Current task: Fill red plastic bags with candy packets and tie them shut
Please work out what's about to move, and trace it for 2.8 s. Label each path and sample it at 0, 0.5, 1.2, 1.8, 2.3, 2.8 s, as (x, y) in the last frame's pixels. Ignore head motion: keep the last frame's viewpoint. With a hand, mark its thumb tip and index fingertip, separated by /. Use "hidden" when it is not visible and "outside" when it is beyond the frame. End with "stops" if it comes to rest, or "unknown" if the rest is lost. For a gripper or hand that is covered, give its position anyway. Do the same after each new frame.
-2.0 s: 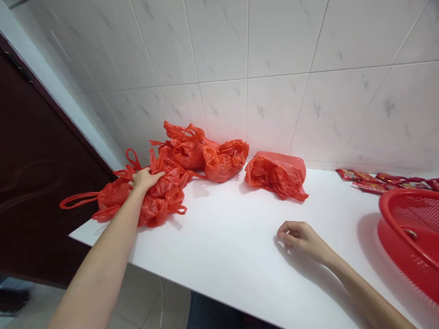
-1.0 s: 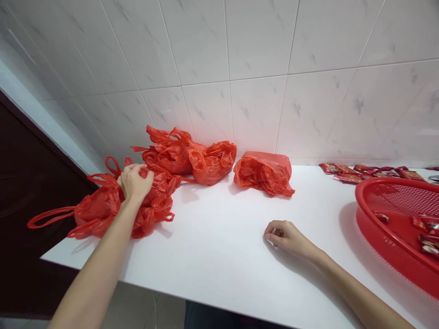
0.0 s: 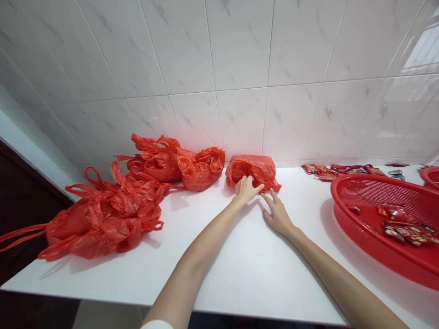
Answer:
open red plastic bag: hidden hidden (250, 180) (236, 185) (227, 203) (230, 205)
right hand: (264, 209)/(259, 193) (254, 200)/(255, 188) (252, 200)/(248, 185) (257, 197)/(263, 184) (253, 199)/(251, 192) (247, 186)/(254, 171)

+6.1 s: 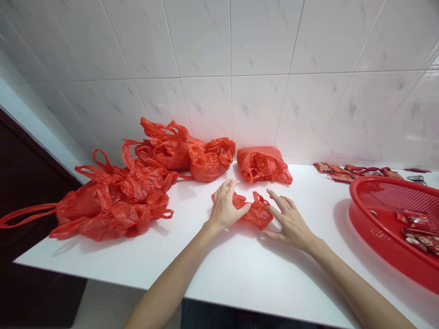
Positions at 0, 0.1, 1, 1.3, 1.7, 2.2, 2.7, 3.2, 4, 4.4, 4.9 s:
open red plastic bag: (251, 210) (253, 209) (259, 204) (256, 201) (248, 210) (256, 214) (258, 218) (257, 215) (257, 215) (256, 212) (253, 218)
left hand: (245, 203)/(239, 183) (241, 207)/(239, 184) (245, 206)/(242, 214) (237, 204)/(246, 196) (237, 208)/(239, 209) (240, 228)/(248, 213) (241, 227)/(252, 222) (225, 221)/(225, 226) (241, 212)/(252, 214) (239, 206)/(249, 208) (233, 219)/(241, 207)
right hand: (261, 226)/(264, 211) (260, 227)/(268, 214) (278, 216)/(273, 192) (273, 218)/(268, 192) (276, 219)/(273, 188) (287, 207)/(280, 193) (284, 212)/(283, 217) (284, 221)/(288, 227) (285, 210)/(285, 218) (271, 224)/(272, 231) (272, 226)/(280, 235)

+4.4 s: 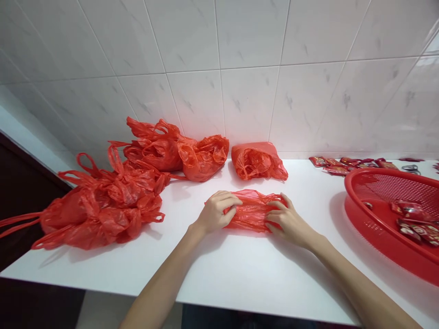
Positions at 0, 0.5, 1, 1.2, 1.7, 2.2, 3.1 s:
open red plastic bag: (250, 211) (248, 217) (252, 217) (251, 217) (253, 218) (254, 222) (258, 206)
left hand: (233, 205)/(243, 207) (229, 219)/(236, 206) (231, 228)/(245, 213) (227, 223)/(238, 207) (232, 218)/(243, 211) (236, 224)/(238, 208) (240, 206)/(245, 203)
right hand: (267, 222)/(268, 229) (267, 224)/(276, 233) (266, 219)/(259, 214) (271, 226)/(264, 208) (267, 226)/(260, 209) (273, 237)/(261, 210) (303, 193)/(297, 183)

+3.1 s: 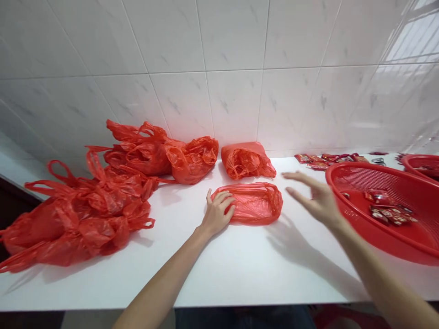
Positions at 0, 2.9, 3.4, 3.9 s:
left hand: (232, 205)/(237, 203) (255, 230)/(258, 232) stops

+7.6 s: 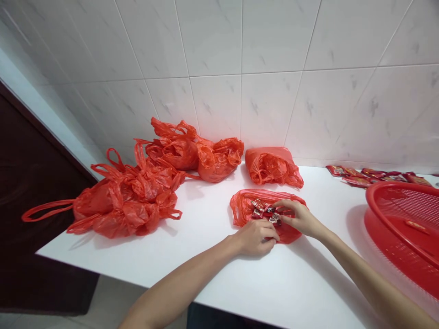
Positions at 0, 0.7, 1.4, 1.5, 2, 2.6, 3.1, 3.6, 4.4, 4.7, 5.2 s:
red printed candy packet: hidden (260, 210) (274, 208) (277, 205) (274, 224) (275, 223) (277, 222) (274, 217) stops
left hand: (273, 240)/(279, 245) (257, 212)/(263, 205) (269, 214)/(275, 214) (275, 222)/(282, 224) (273, 212)/(272, 216) (274, 209)/(273, 216) (274, 209)/(272, 216) (274, 210)/(271, 221) (275, 210)/(271, 219) (275, 209)/(270, 219) (276, 210)/(272, 222)
right hand: (280, 216)/(271, 209) (278, 223)/(268, 211) (281, 212)/(274, 218) (281, 213)/(280, 220) (275, 222)/(271, 224) (280, 215)/(285, 227) (283, 216)/(285, 226) (275, 224)/(280, 237) (274, 230)/(275, 235) (275, 228)/(278, 236) (279, 227)/(279, 237)

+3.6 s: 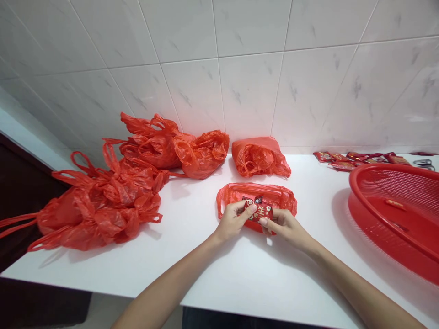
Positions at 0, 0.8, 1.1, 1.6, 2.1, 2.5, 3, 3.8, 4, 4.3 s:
red printed candy packet: (259, 211) (258, 212) (257, 212) (258, 214) (259, 210) (259, 210) (241, 197) stops
left hand: (258, 204)/(257, 215) (259, 204)/(257, 213) (258, 203)/(256, 213) (260, 204)/(258, 216) (259, 206)/(258, 212) (258, 207)/(259, 211) (237, 199)/(237, 186) (224, 201)/(228, 188) (223, 196)/(229, 187) (226, 192)/(231, 187)
right hand: (259, 219)/(266, 231) (258, 225)/(260, 229) (259, 222)/(263, 230) (263, 222)/(265, 231) (263, 215)/(264, 222) (264, 214)/(267, 222) (278, 199)/(277, 203) (281, 207)/(279, 190) (283, 204)/(281, 190) (286, 201)/(283, 188)

